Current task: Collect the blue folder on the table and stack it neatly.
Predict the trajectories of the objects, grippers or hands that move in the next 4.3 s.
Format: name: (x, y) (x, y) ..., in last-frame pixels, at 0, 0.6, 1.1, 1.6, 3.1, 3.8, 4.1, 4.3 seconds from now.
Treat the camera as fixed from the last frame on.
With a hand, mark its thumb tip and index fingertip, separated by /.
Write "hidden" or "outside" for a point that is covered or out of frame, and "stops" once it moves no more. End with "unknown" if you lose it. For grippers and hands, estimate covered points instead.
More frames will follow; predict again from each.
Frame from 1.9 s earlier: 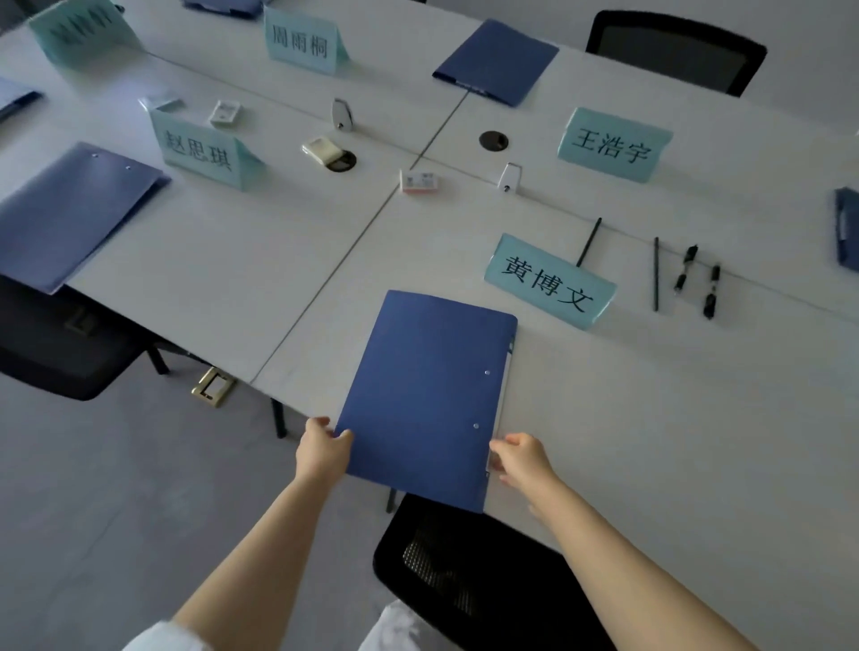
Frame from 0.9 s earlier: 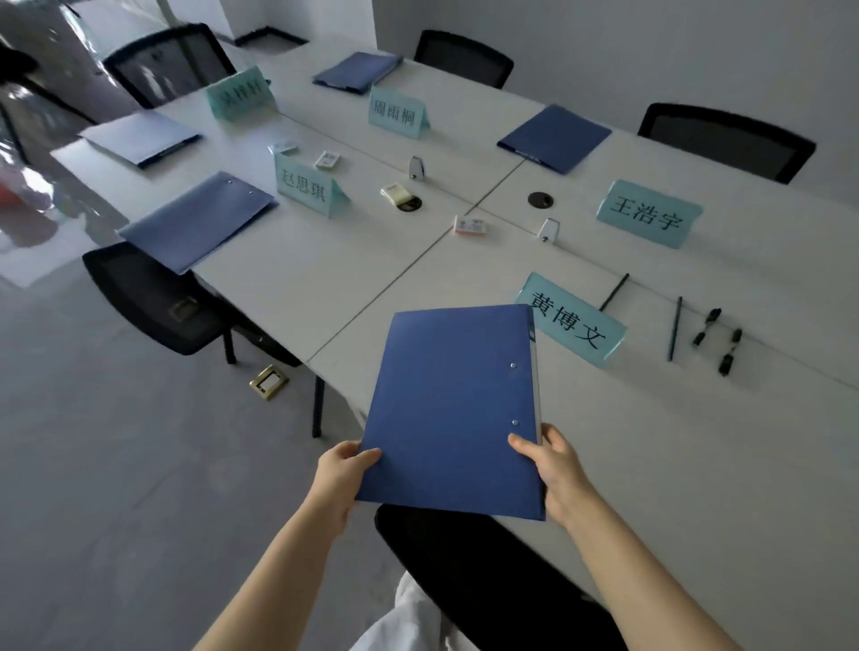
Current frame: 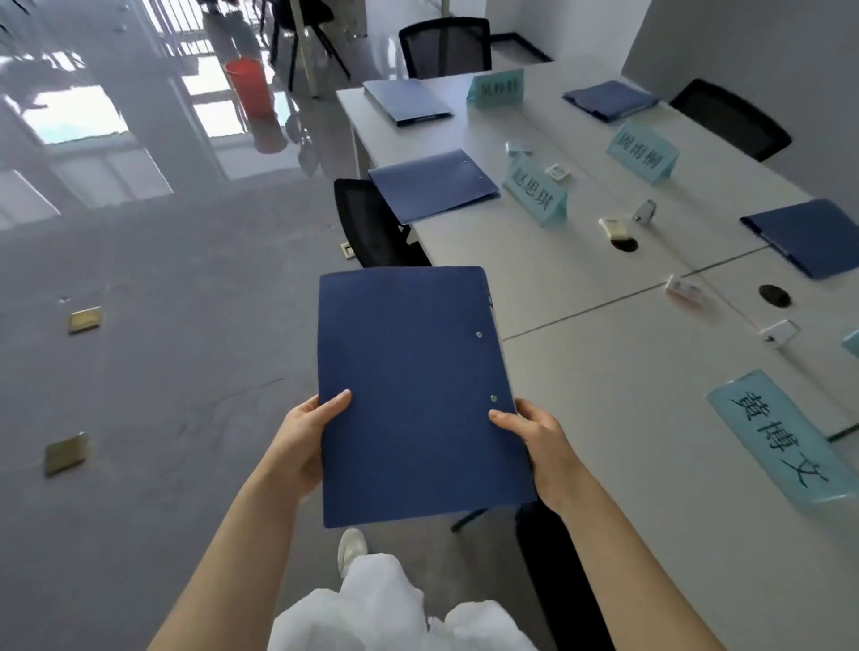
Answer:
blue folder: (416, 392) (270, 276) (286, 181) (282, 149) (292, 105) hidden hidden hidden
blue folder: (432, 185) (432, 185) (432, 185) (432, 185) (344, 109) (301, 111) (288, 104) (273, 99)
left hand: (355, 393)/(364, 392) (223, 268)/(236, 271) (250, 173)/(258, 177) (253, 138)/(260, 144) (271, 71)/(281, 91) (263, 89)/(273, 98) (246, 82)/(257, 88) (233, 79)/(241, 81)
right hand: (489, 413)/(482, 405) (376, 287)/(373, 287) (398, 207)/(396, 210) (406, 208)/(403, 221) (359, 116)/(363, 108) (339, 104)/(343, 107) (320, 83)/(314, 95) (302, 76)/(302, 83)

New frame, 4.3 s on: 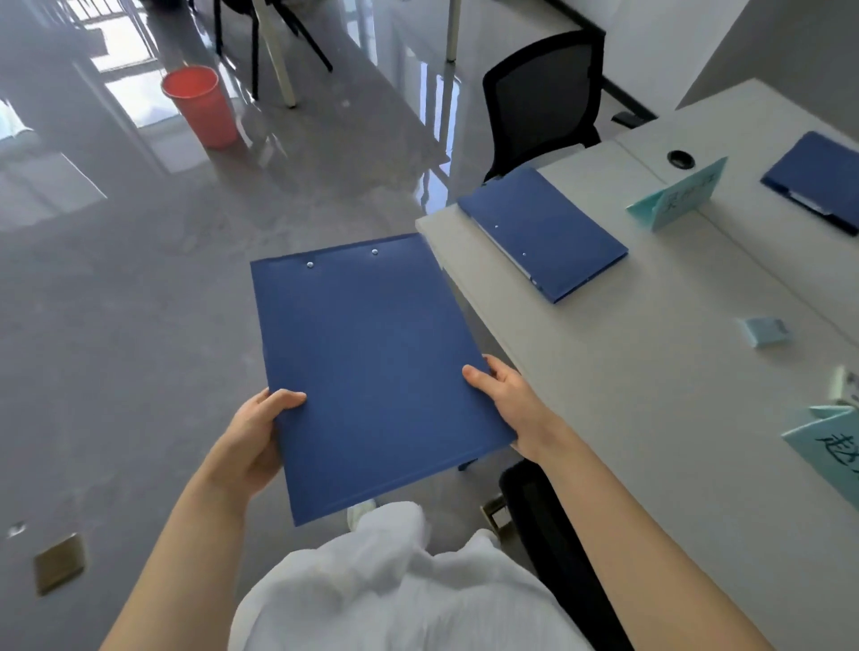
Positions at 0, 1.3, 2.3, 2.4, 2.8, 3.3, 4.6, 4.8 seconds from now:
blue folder: (376, 372) (367, 128) (391, 83) (395, 83) (401, 86) (419, 78) hidden hidden
blue folder: (542, 232) (544, 233) (528, 236) (529, 235) (540, 235) (543, 117) outside outside
left hand: (306, 393)/(319, 382) (338, 91)/(340, 104) (370, 31)/(374, 44) (374, 31)/(378, 45) (382, 32)/(385, 47) (399, 20)/(401, 35) outside outside
right hand: (463, 366)/(452, 364) (477, 167)/(468, 182) (457, 175)/(449, 190) (460, 174)/(451, 186) (473, 170)/(476, 184) (476, 92)/(475, 84) outside outside

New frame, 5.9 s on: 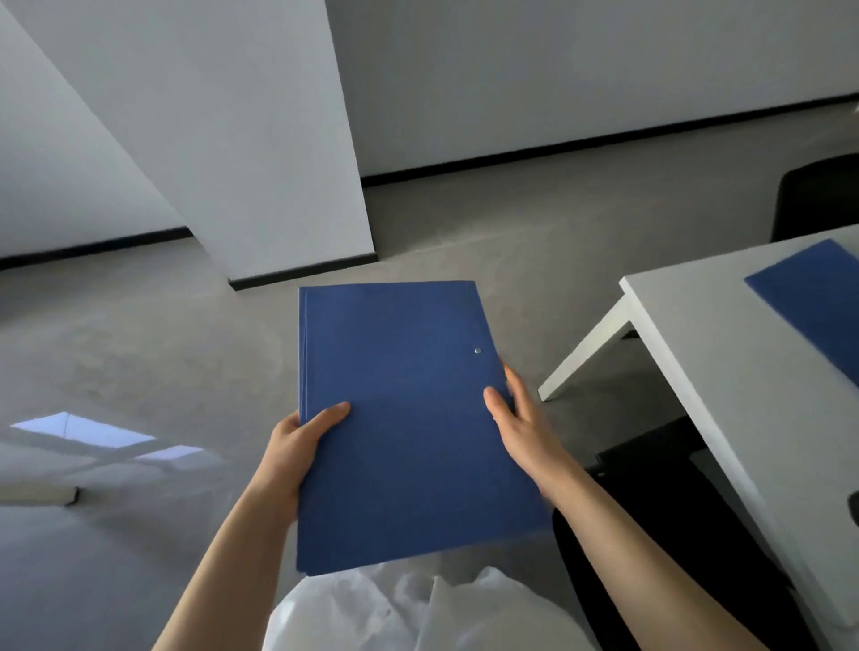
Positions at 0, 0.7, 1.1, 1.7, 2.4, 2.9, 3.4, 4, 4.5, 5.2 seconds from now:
blue folder: (409, 420) (504, 201) (567, 127) (634, 74) (763, 94) (797, 84) (812, 80) (803, 82) (791, 44) hidden
blue folder: (816, 298) (816, 298) (816, 298) (816, 298) outside (814, 285) (791, 296) (845, 262) (849, 121) (785, 73)
left hand: (351, 405)/(350, 414) (468, 174)/(463, 185) (537, 107)/(533, 121) (627, 41)/(618, 59) (759, 67)/(748, 78) (802, 57)/(787, 73) (816, 53)/(805, 70) (808, 56)/(796, 72) (810, 27)/(790, 52) (799, 8)/(789, 25)
right hand: (487, 388)/(484, 360) (564, 205)/(569, 200) (623, 129)/(635, 119) (679, 88)/(682, 107) (791, 231)/(814, 250) (752, 213)/(754, 225) (740, 232)/(725, 248) (798, 197)/(806, 219) (829, 101)/(850, 98) (818, 64)/(806, 85)

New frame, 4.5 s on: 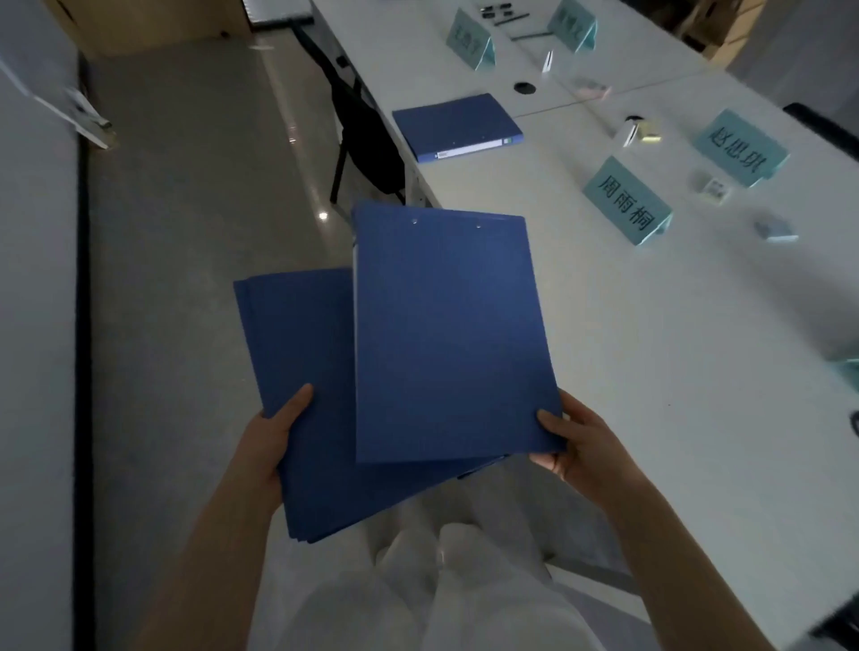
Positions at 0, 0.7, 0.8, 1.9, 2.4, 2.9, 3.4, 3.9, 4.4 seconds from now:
blue folder: (452, 336) (312, 374) (322, 355) (272, 153) (289, 92) (306, 63) (323, 53) (323, 67) (324, 63)
blue folder: (456, 126) (456, 126) (456, 126) (456, 126) (456, 126) (454, 118) (450, 130) (445, 117) (419, 48)
left hand: (316, 385)/(319, 393) (223, 370)/(237, 375) (226, 345)/(242, 353) (217, 106)/(221, 119) (247, 51)/(248, 62) (275, 25)/(271, 34) (294, 11)/(297, 22) (295, 24)/(297, 38) (295, 20)/(296, 34)
right hand: (534, 416)/(525, 386) (386, 375)/(387, 376) (378, 329)/(373, 345) (297, 104)/(311, 120) (362, 83)/(357, 98) (398, 141)/(414, 133) (421, 151)/(419, 150) (416, 124)/(419, 137) (396, 60)/(401, 70)

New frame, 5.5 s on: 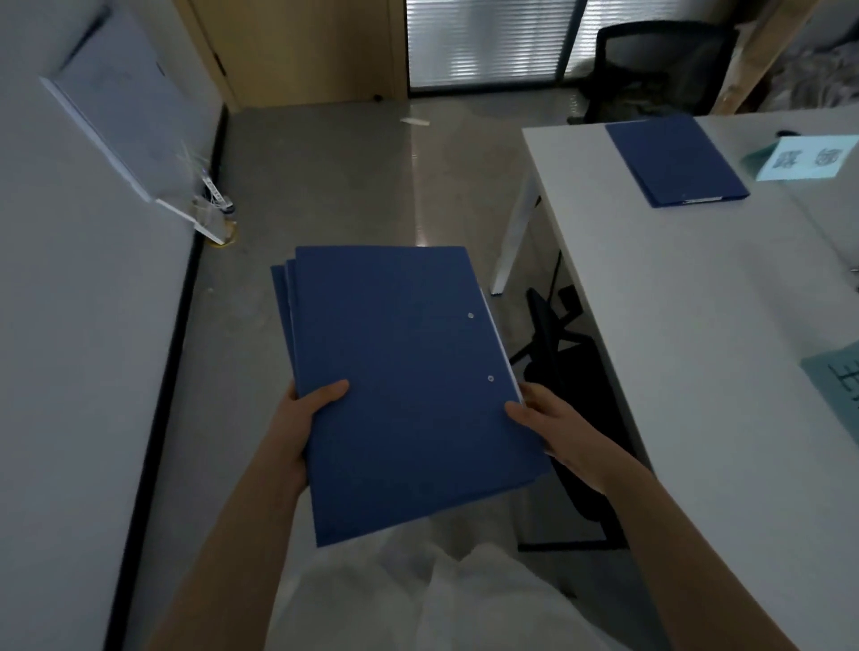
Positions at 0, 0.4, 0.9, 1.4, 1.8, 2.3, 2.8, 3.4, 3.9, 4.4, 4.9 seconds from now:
blue folder: (409, 383) (384, 297) (414, 167) (422, 87) (446, 48) (533, 20) (567, 23) (577, 8) (578, 4) (584, 14) (575, 7)
blue folder: (675, 160) (675, 160) (675, 160) (675, 160) (675, 160) (675, 160) (672, 159) (644, 137) (646, 133) (658, 97) (649, 44)
left hand: (354, 381)/(335, 364) (331, 281)/(323, 279) (372, 145)/(366, 157) (389, 55)/(385, 75) (424, 13)/(424, 34) outside/(516, 2) outside/(556, 3) outside outside outside outside
right hand: (504, 401)/(498, 388) (453, 288)/(449, 300) (468, 150)/(464, 163) (465, 69)/(463, 87) (485, 34)/(488, 55) (587, 75)/(582, 86) (604, 122)/(628, 124) (591, 107)/(594, 100) (599, 103)/(592, 93) (607, 65)/(620, 55) (615, 18)/(632, 31)

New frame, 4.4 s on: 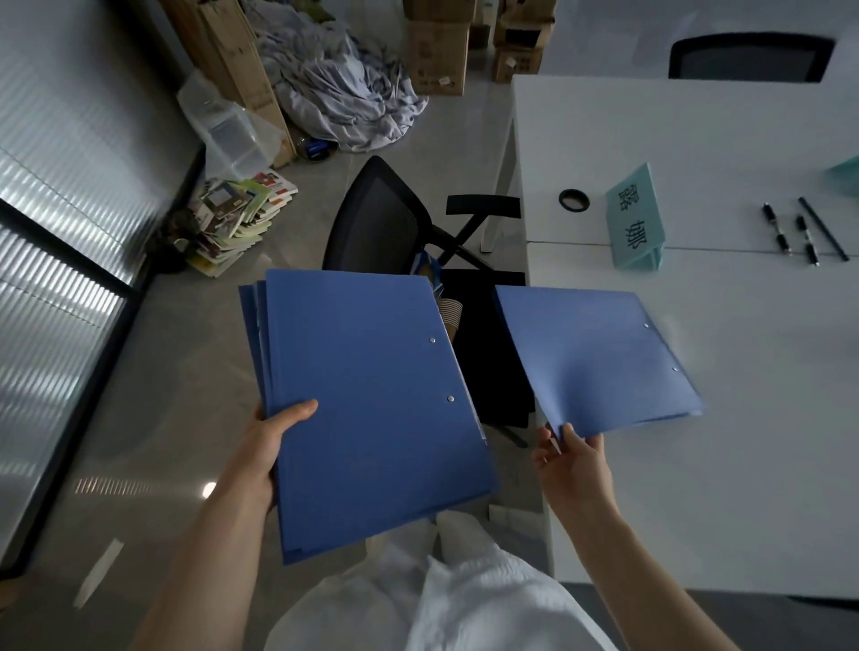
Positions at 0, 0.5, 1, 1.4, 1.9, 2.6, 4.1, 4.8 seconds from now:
blue folder: (372, 405) (364, 429) hidden hidden hidden hidden hidden hidden
blue folder: (595, 358) (486, 326) (282, 435) (155, 461) (111, 364) (160, 189) (388, 2) outside
left hand: (325, 403)/(316, 386) (319, 420)/(311, 404) (153, 493)/(163, 475) (2, 525)/(28, 511) outside/(14, 397) (67, 172)/(87, 178) outside outside
right hand: (556, 432)/(577, 418) (554, 426)/(540, 382) (393, 459)/(366, 431) (249, 436)/(250, 421) (136, 310)/(165, 338) (181, 155)/(192, 169) outside outside

